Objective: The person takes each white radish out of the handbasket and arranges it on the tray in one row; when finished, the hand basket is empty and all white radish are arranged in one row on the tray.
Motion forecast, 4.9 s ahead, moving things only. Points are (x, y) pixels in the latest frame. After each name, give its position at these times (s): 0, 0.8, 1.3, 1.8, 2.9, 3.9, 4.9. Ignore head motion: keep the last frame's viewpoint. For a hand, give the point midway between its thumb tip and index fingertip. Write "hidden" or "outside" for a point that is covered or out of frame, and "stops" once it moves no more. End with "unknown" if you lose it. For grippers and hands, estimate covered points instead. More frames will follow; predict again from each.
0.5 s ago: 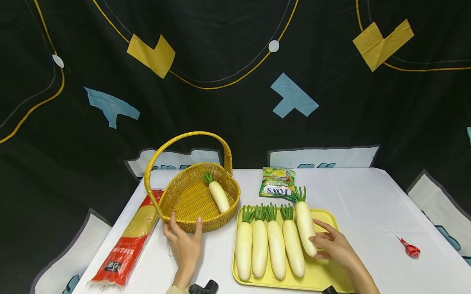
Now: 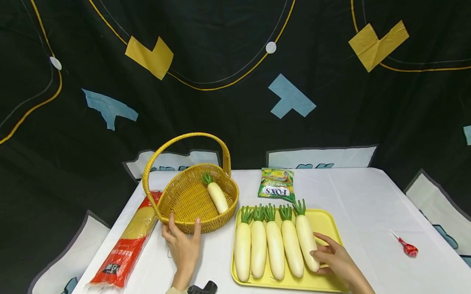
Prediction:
white radish with green top: (216, 195) (216, 195) (216, 195) (216, 195) (215, 193) (218, 189) (302, 206)
right hand: (305, 240) (306, 241) (303, 209) (244, 177) (207, 194) (214, 183) (298, 199)

